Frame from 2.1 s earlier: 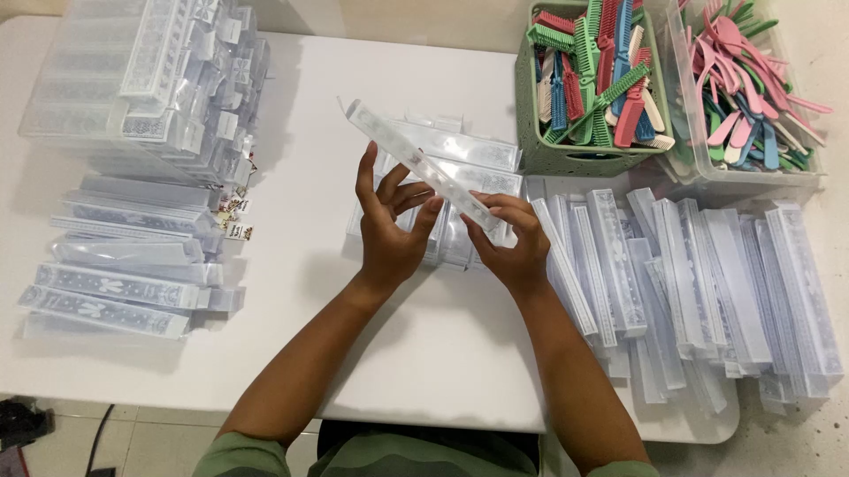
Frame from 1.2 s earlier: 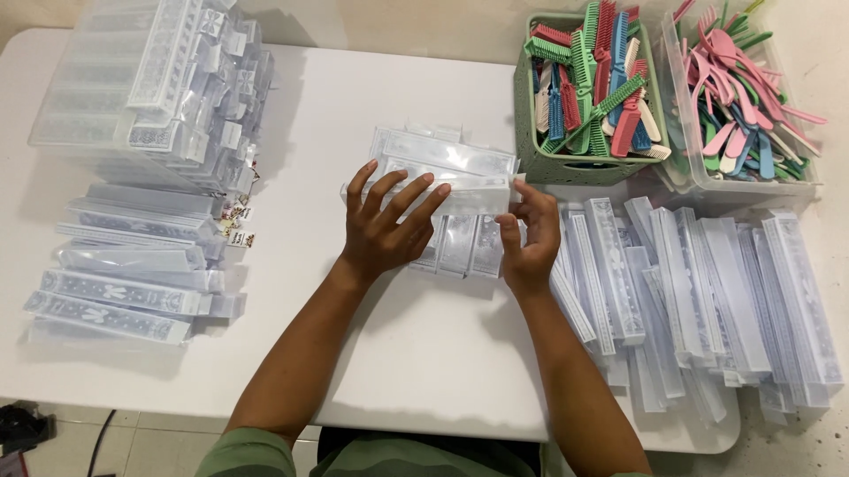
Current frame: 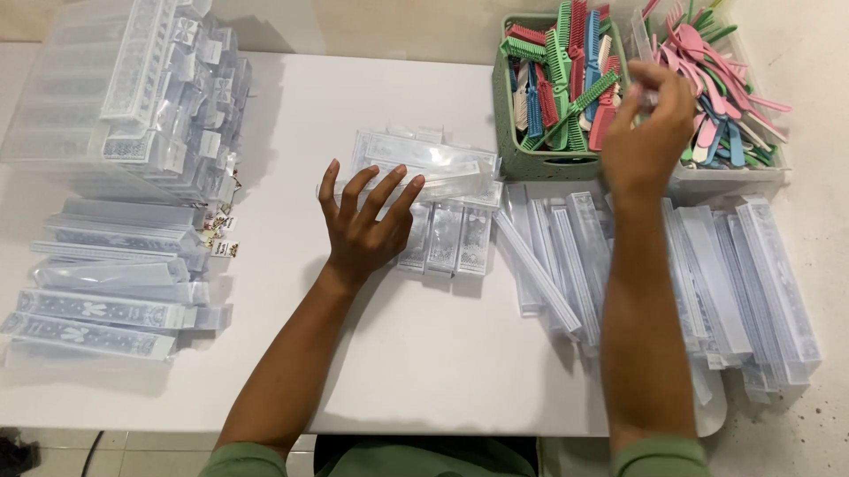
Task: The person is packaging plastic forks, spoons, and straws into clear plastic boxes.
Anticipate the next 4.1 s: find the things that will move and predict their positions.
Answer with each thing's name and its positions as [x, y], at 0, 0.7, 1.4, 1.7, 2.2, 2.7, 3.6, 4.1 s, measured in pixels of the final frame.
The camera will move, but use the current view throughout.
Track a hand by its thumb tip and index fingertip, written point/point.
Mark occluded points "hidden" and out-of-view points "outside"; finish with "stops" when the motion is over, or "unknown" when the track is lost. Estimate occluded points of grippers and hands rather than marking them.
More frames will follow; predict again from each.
clear plastic box: [409, 183] [405, 180] [403, 190] [405, 193] [411, 180] [426, 182] [423, 189] [441, 185]
pink plastic fork: hidden hidden [572, 179] [563, 184] [561, 181] [492, 183] [436, 193] [449, 181]
left hand: [402, 196]/[419, 178] [402, 194]/[416, 175] [419, 203]/[406, 168] [422, 208]/[412, 172] [428, 198]/[418, 164] [441, 199]/[441, 170] [430, 194]/[436, 188] [422, 182]/[413, 182]
right hand: [635, 92]/[634, 68] [701, 57]/[701, 44] [572, 176]/[586, 168] [561, 178]/[579, 175] [558, 172]/[573, 177] [552, 186]/[556, 173] [504, 219]/[487, 208] [500, 202]/[502, 186]

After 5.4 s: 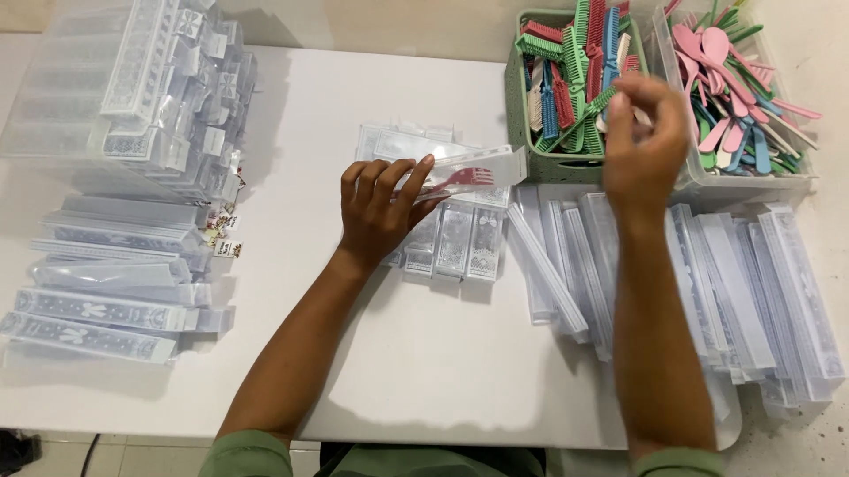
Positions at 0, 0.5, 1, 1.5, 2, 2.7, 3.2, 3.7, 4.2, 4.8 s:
pink plastic spoon: hidden hidden outside [625, 145] [595, 167] [524, 176] [466, 183] [438, 185] stops
left hand: [444, 193]/[427, 159] [440, 193]/[426, 159] [440, 192]/[424, 157] [439, 191]/[423, 156] [440, 192]/[426, 157] [441, 195]/[432, 160] [441, 195]/[434, 162] [445, 199]/[444, 168] [442, 192]/[435, 157] [445, 195]/[438, 161]
right hand: [619, 97]/[622, 87] [703, 49]/[698, 46] [729, 24]/[727, 4] [670, 133]/[696, 135] [634, 162]/[651, 166] [570, 172]/[577, 160] [533, 181]/[534, 177] [532, 191]/[497, 181] [518, 191]/[525, 185] [522, 187]/[543, 161]

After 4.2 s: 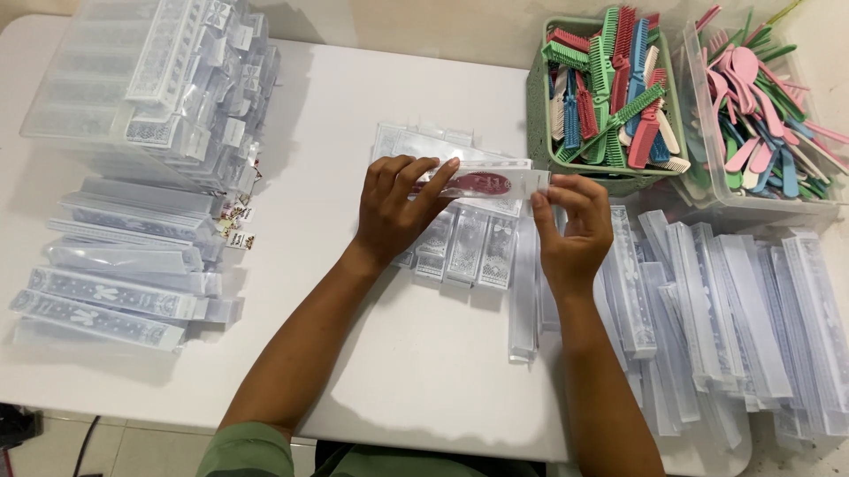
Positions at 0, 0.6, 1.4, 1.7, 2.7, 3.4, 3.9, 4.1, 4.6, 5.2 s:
clear plastic box: [458, 184] [459, 184] [482, 130] [489, 110] [303, 82] stops
pink plastic fork: hidden hidden [479, 132] [486, 119] [305, 84] stops
pink plastic spoon: [450, 186] [452, 187] [478, 128] [485, 114] [306, 80] stops
clear plastic box: hidden hidden [438, 180] [438, 180] [451, 193] [459, 193] [446, 186] [447, 186] [452, 185] [460, 149]
left hand: [459, 195]/[455, 160] [462, 199]/[458, 163] [488, 233]/[489, 183] [493, 213]/[493, 173] [321, 134]/[296, 112] [457, 211]/[463, 163] [444, 199]/[456, 167] [429, 195]/[459, 171] [448, 203]/[462, 168] [451, 173]/[393, 116]
right hand: [537, 198]/[545, 192] [541, 194]/[563, 169] [516, 214]/[521, 201] [510, 214]/[513, 195] [505, 215]/[502, 187] [506, 215]/[511, 192] [523, 201]/[524, 178] [506, 207]/[517, 186] [520, 204]/[529, 174] [508, 217]/[534, 208]

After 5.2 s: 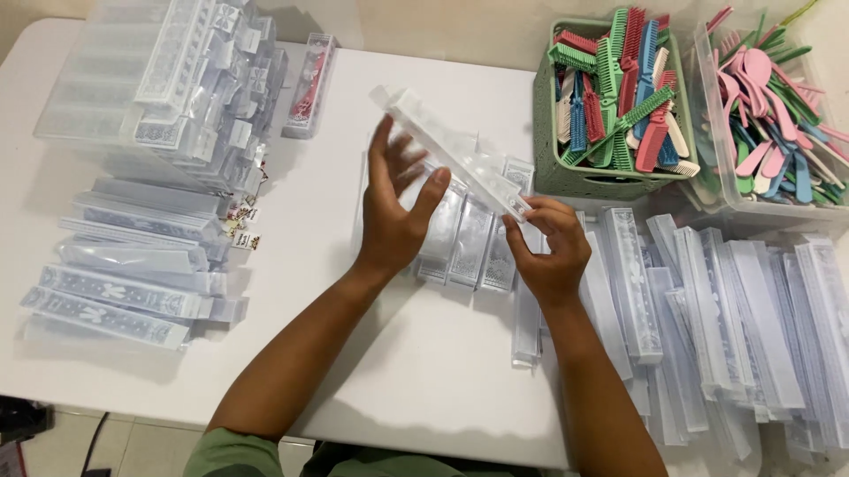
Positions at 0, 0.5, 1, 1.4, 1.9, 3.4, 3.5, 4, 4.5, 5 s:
clear plastic box: [454, 152] [450, 165] [452, 187] [450, 172] [436, 155] [425, 159] [426, 161] [436, 176] [443, 191] [449, 197]
pink plastic spoon: hidden hidden hidden hidden hidden [667, 98] [636, 124] [598, 153] [532, 178] [448, 201]
left hand: [445, 177]/[387, 119] [431, 194]/[437, 147] [442, 206]/[465, 171] [440, 198]/[450, 152] [428, 183]/[428, 134] [417, 178]/[432, 134] [418, 177]/[432, 137] [413, 168]/[414, 168] [425, 174]/[425, 182] [436, 183]/[431, 189]
right hand: [505, 220]/[532, 210] [513, 223]/[532, 195] [509, 215]/[532, 184] [516, 195]/[528, 189] [753, 63]/[747, 49] [685, 88]/[686, 70] [660, 115]/[654, 100] [618, 142]/[624, 132] [561, 163]/[573, 151] [533, 185]/[522, 187]

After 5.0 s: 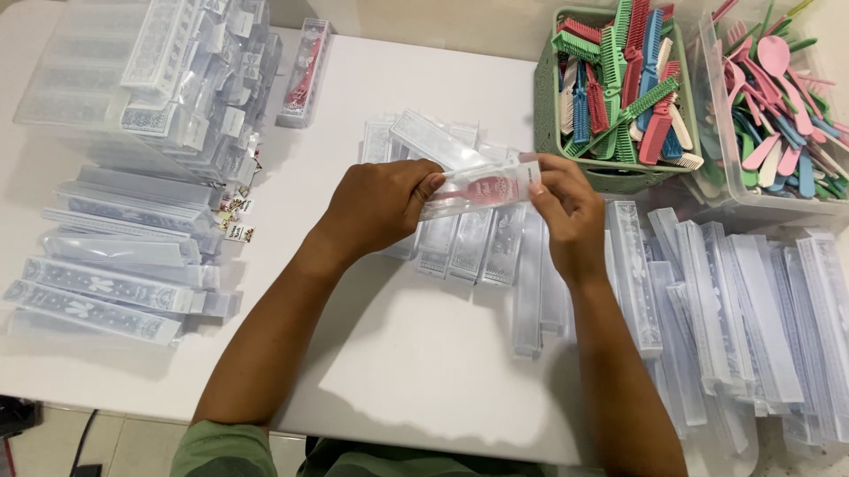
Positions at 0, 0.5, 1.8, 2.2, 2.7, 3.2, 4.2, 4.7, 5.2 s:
clear plastic box: [456, 191] [458, 176] [443, 166] [448, 165] [452, 172] [455, 172] [455, 179] [456, 173] [447, 163]
pink plastic spoon: [454, 195] [435, 184] [422, 174] [424, 175] [430, 178] [433, 179] [432, 182] [433, 178] [425, 170]
pink plastic fork: hidden hidden [664, 122] [578, 155] [543, 170] [521, 166] [452, 180] [437, 176] [429, 168]
left hand: [443, 176]/[437, 182] [446, 204]/[444, 155] [435, 192]/[430, 144] [438, 194]/[435, 143] [441, 198]/[445, 150] [447, 200]/[450, 150] [446, 205]/[456, 154] [447, 199]/[456, 141] [438, 188]/[446, 133]
right hand: [541, 181]/[529, 183] [538, 167]/[515, 170] [715, 117]/[755, 123] [622, 147]/[647, 141] [620, 151]/[596, 145] [586, 154]/[595, 149] [524, 184]/[499, 166] [548, 161]/[520, 153] [689, 118]/[676, 89]

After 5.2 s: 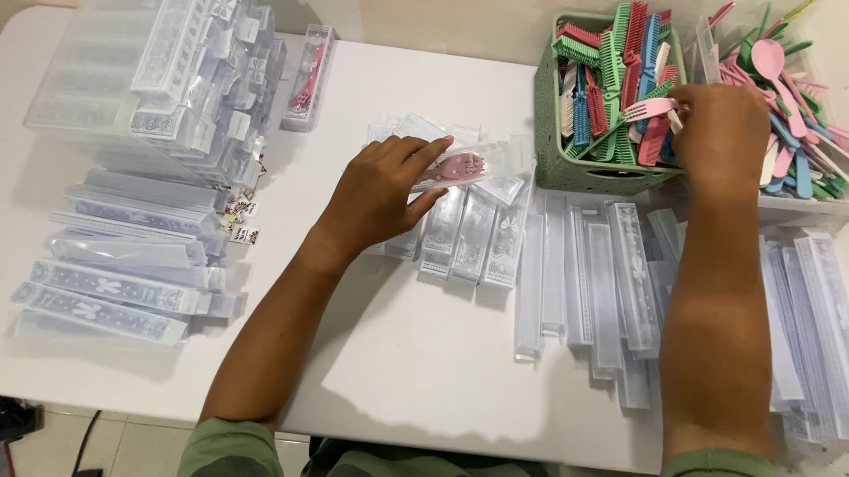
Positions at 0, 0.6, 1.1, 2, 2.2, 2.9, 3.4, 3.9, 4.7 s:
clear plastic box: [451, 167] [453, 167] [452, 166] [459, 165] [460, 165] [450, 153] [429, 167] [416, 172] [411, 178]
pink plastic spoon: [428, 174] [429, 175] [427, 175] [433, 174] [435, 174] [422, 160] [408, 172] [403, 176] [392, 180]
pink plastic fork: [432, 172] [433, 174] [431, 173] [437, 172] [439, 173] [426, 159] [412, 172] [407, 175] [396, 179]
thin pink straw: hidden hidden [739, 24] [749, 52] [744, 52] [656, 31] [555, 175] [554, 184] [538, 193]
left hand: [442, 192]/[449, 138] [444, 194]/[449, 139] [442, 192]/[445, 140] [447, 194]/[453, 138] [448, 195]/[452, 140] [435, 182]/[443, 121] [449, 187]/[445, 134] [459, 191]/[450, 149] [463, 206]/[450, 148]
right hand: [689, 123]/[677, 94] [789, 71]/[803, 58] [716, 32]/[740, 11] [741, 66]/[737, 56] [736, 49]/[738, 48] [682, 49]/[666, 22] [559, 180]/[549, 161] [561, 193]/[550, 173] [562, 204]/[534, 184]

